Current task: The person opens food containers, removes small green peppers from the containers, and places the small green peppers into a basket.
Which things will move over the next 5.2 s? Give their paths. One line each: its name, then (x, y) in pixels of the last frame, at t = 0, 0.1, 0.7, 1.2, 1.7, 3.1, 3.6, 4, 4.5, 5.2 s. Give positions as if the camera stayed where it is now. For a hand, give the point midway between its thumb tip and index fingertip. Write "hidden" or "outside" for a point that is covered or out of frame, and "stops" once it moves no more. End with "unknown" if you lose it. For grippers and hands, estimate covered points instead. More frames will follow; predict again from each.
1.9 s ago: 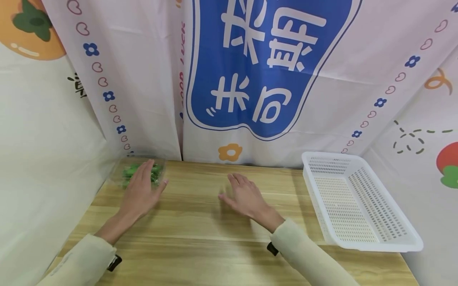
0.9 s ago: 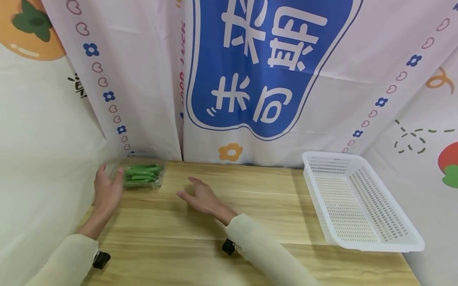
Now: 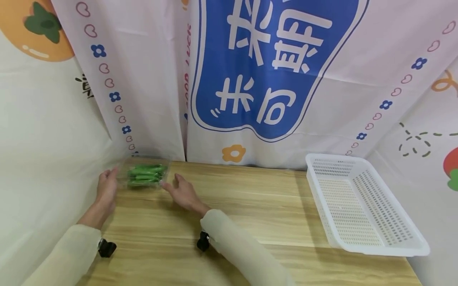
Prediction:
clear plastic clamshell container of green peppers: (144, 174) (144, 174) (144, 175) (147, 175) (156, 176) (197, 185) (215, 193) (224, 199) (233, 206) (233, 211)
left hand: (105, 168) (106, 167) (110, 169) (119, 171) (127, 172) (170, 184) (187, 192) (195, 198) (203, 204) (204, 210)
right hand: (165, 177) (164, 176) (156, 173) (159, 172) (171, 175) (212, 186) (230, 194) (239, 201) (248, 209) (249, 214)

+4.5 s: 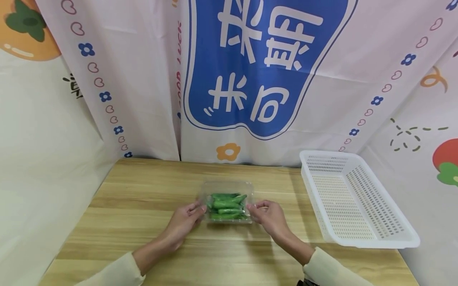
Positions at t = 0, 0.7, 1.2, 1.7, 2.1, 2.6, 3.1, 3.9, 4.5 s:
left hand: (197, 204) (199, 210) (199, 211) (193, 211) (192, 217) (194, 225) (196, 228) stops
right hand: (243, 207) (244, 213) (245, 212) (246, 205) (239, 206) (225, 211) (212, 218) (204, 221) (199, 227)

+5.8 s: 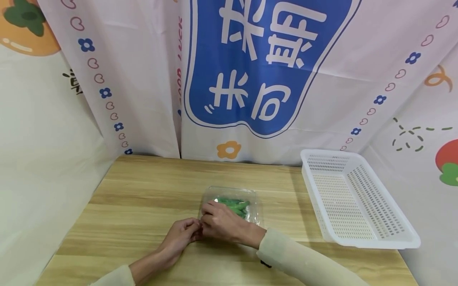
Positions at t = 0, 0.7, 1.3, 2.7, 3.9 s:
left hand: (197, 226) (197, 225) (197, 224) (204, 191) (245, 218)
right hand: (195, 224) (199, 218) (196, 223) (248, 198) (253, 228)

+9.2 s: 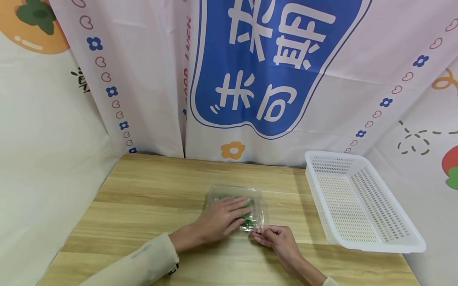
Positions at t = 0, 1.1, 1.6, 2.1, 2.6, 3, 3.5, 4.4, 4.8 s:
left hand: (242, 215) (229, 203) (223, 195) (215, 180) (210, 172) (209, 169) (208, 173) (209, 181) (209, 183)

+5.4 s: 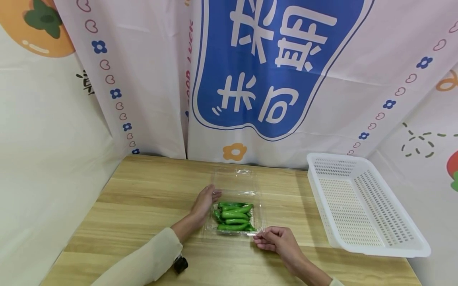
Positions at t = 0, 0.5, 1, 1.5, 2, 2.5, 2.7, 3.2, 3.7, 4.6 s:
left hand: (207, 185) (207, 188) (207, 191) (207, 193) stops
right hand: (252, 235) (252, 236) (252, 236) (252, 236) (255, 232) (261, 220) (260, 218) (251, 212) (238, 213) (225, 215)

